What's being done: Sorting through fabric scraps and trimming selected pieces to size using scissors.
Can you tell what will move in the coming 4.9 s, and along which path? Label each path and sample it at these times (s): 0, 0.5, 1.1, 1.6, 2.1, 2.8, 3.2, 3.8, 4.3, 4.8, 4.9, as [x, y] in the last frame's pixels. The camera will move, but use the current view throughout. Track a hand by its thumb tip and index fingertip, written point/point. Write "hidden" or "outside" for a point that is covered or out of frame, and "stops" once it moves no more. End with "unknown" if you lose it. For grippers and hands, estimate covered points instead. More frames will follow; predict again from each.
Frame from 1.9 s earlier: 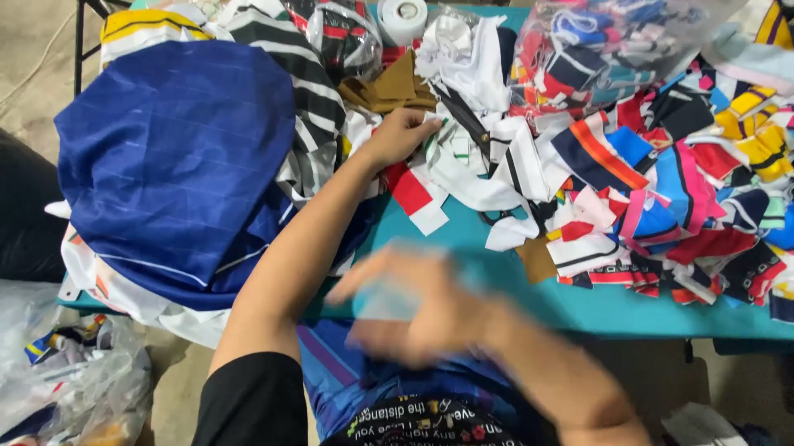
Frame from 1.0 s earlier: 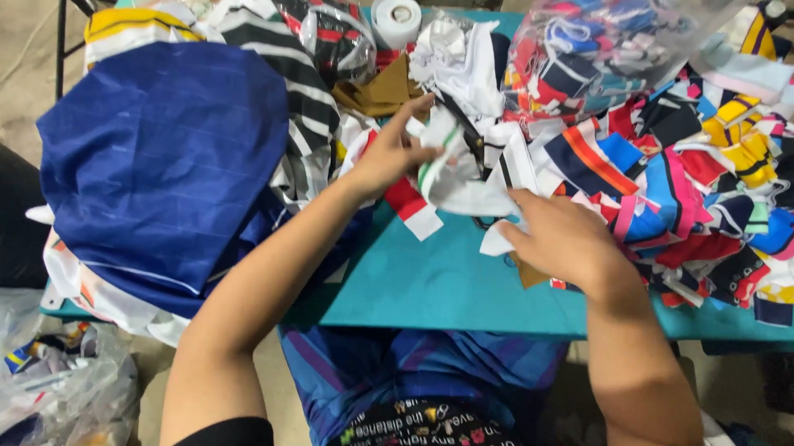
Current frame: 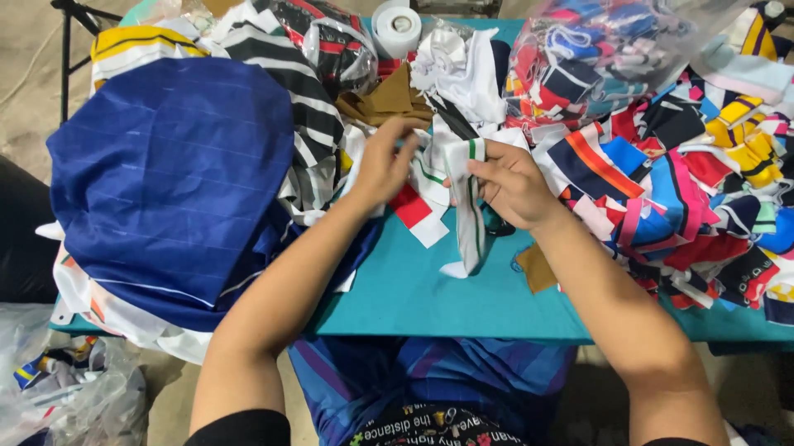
white fabric strip with green stripe: [463, 186] [463, 176] [464, 175] [474, 167] [432, 158] [424, 145] [439, 160] [461, 195] [463, 209] stops
left hand: [417, 137]/[426, 122] [457, 179]/[448, 137] [445, 159]/[433, 161] [444, 181]/[469, 185] [416, 151]/[415, 142] [414, 149]/[392, 108] [410, 138]/[397, 124] [463, 175]/[466, 170] [453, 187]/[452, 192] stops
right hand: [467, 165]/[450, 160] [462, 174]/[451, 148] [476, 171]/[464, 163] [483, 166]/[471, 164] [441, 178]/[438, 178] [443, 172]/[455, 192] [452, 170]/[461, 182] [447, 178]/[445, 182] [488, 191]/[480, 153] [471, 158]/[466, 147] [471, 160]/[464, 148]

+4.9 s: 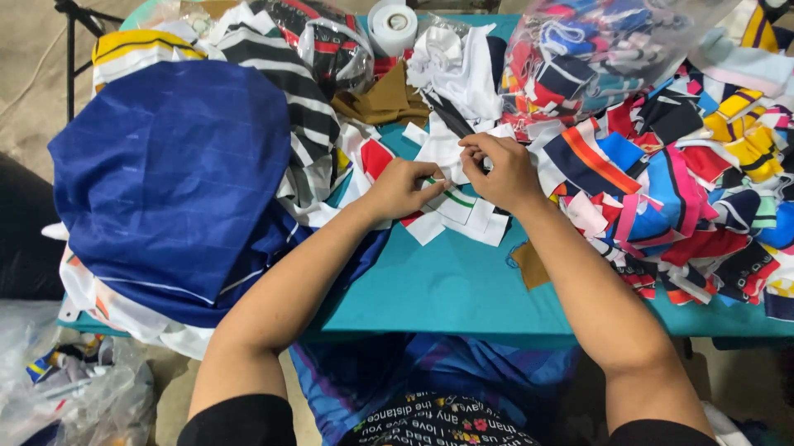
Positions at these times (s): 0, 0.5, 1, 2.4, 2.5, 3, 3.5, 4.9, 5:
white fabric strip with green stripe: [462, 204] [463, 204] [462, 205] [457, 200] [457, 201] [458, 207] [439, 197] [437, 182] [441, 181]
left hand: [447, 182]/[444, 186] [446, 181]/[443, 185] [447, 184]/[444, 186] [439, 183]/[447, 177] [437, 185]/[446, 182] [444, 194]/[448, 187] [446, 180]/[451, 179] [444, 169]/[441, 185] [443, 167]/[439, 185]
right hand: [468, 156]/[461, 145] [465, 155]/[459, 147] [461, 159]/[456, 152] [451, 166]/[451, 158] [451, 167]/[450, 159] [497, 226]/[496, 196] [455, 166]/[451, 158] [442, 198]/[444, 177] [458, 182]/[457, 182]

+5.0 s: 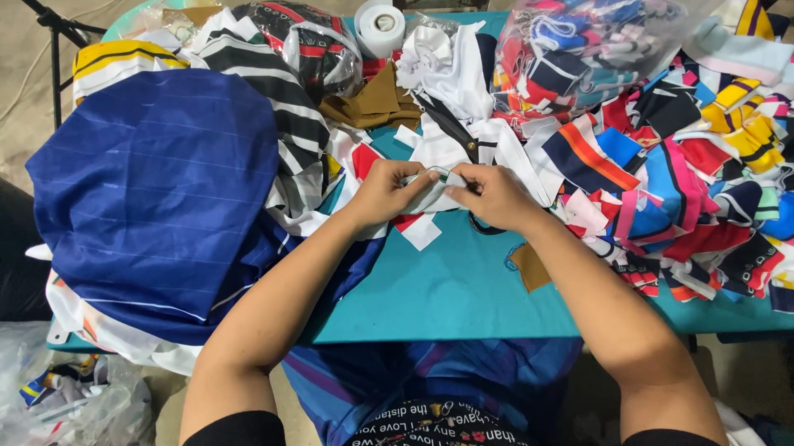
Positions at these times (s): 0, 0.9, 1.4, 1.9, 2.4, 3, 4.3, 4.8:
white fabric strip with green stripe: [434, 188] [443, 180] [456, 189] [440, 189] [438, 189] [439, 187] [464, 170] [481, 165]
left hand: [436, 174]/[433, 192] [429, 174]/[436, 169] [446, 198]/[446, 197] [443, 187]/[440, 188] [446, 187]/[443, 173] [449, 189]/[428, 172] [419, 185]/[423, 183] [420, 207]/[416, 194]
right hand: [452, 189]/[451, 188] [467, 165]/[463, 157] [462, 169]/[458, 164] [452, 170]/[457, 161] [446, 183]/[444, 177] [445, 186]/[444, 187] [527, 143]/[530, 142] [559, 123]/[553, 126]

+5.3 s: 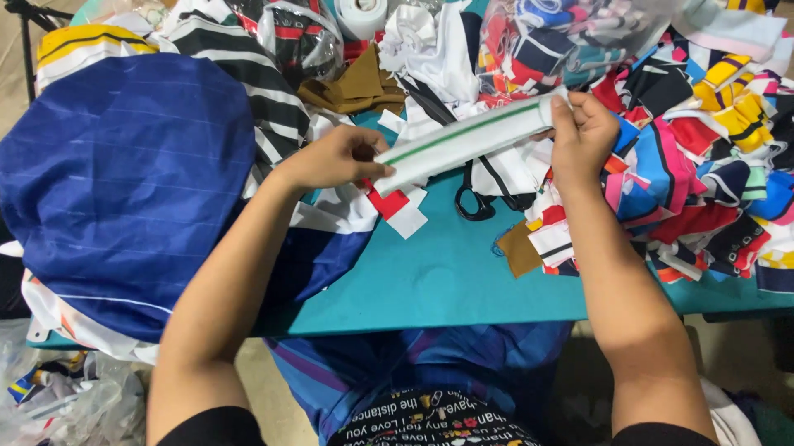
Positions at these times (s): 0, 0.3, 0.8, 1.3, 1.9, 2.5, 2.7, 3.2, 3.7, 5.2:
white fabric strip with green stripe: [469, 140] [473, 142] [491, 147] [474, 138] [478, 158] [482, 161] [483, 158] [480, 162] [471, 173] [432, 204]
left hand: [392, 176]/[393, 170] [392, 177]/[387, 169] [439, 193]/[433, 176] [398, 168]/[402, 150] [406, 209]/[418, 174] [407, 209]/[425, 195] [415, 197]/[426, 193] [417, 212]/[432, 204] [420, 210]/[433, 202] [411, 199]/[430, 184]
right hand: [556, 98]/[557, 101] [561, 99]/[556, 100] [566, 98]/[558, 99] [566, 97]/[559, 97] [560, 98]/[564, 94] [559, 106]/[560, 93] [556, 106]/[555, 100] [555, 105]/[560, 97] [529, 116]/[526, 107] [431, 203]/[427, 191]

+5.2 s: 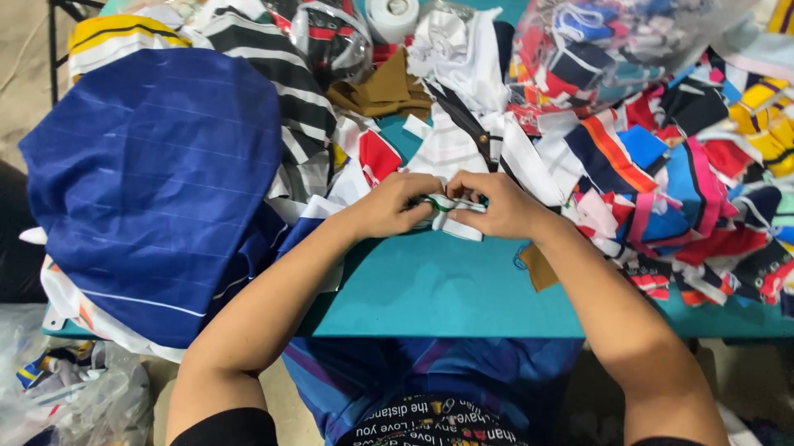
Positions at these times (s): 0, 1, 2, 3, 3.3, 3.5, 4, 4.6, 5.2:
white fabric strip with green stripe: [452, 213] [450, 197] [451, 199] [447, 197] [449, 195] [450, 192] [454, 200] [444, 196] [445, 195]
left hand: [431, 206]/[450, 193] [422, 190]/[430, 181] [443, 200]/[457, 177] [430, 201]/[440, 191] [426, 195]/[434, 185] [423, 190]/[429, 178] [437, 201]/[442, 191] stops
right hand: [451, 212]/[448, 200] [458, 203]/[461, 201] [453, 204]/[454, 200] [457, 202]/[459, 203] [464, 203]/[472, 206] [469, 201]/[476, 203] [437, 224]/[438, 177] [455, 195]/[453, 191] [462, 192]/[459, 191]

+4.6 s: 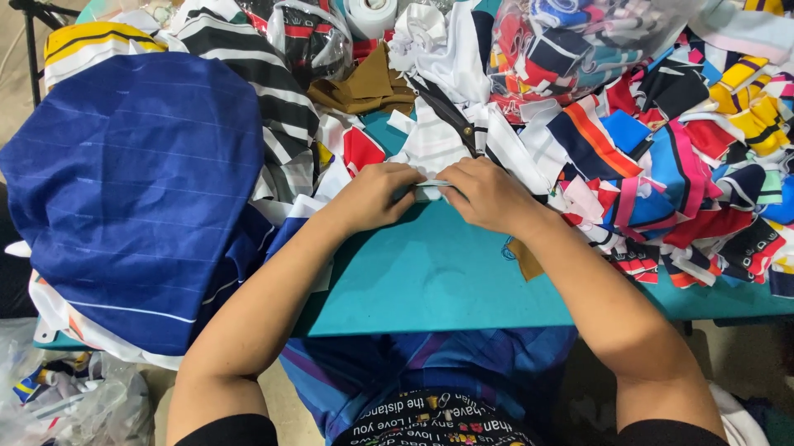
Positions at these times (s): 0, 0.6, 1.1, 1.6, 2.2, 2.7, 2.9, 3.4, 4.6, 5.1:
left hand: [416, 195]/[425, 184] [416, 194]/[422, 184] [428, 196]/[431, 185] [431, 207]/[441, 205] [420, 174]/[425, 189] [421, 191]/[429, 192] [423, 197]/[430, 194] [421, 200]/[433, 186] [424, 190]/[427, 178] [422, 190]/[427, 178]
right hand: [440, 187]/[438, 183] [447, 183]/[444, 183] [443, 188]/[439, 190] [451, 181]/[448, 178] [436, 184]/[436, 179] [420, 213]/[420, 204] [438, 179]/[435, 163] [437, 192]/[435, 179] [443, 181]/[431, 180] [444, 186]/[438, 182]

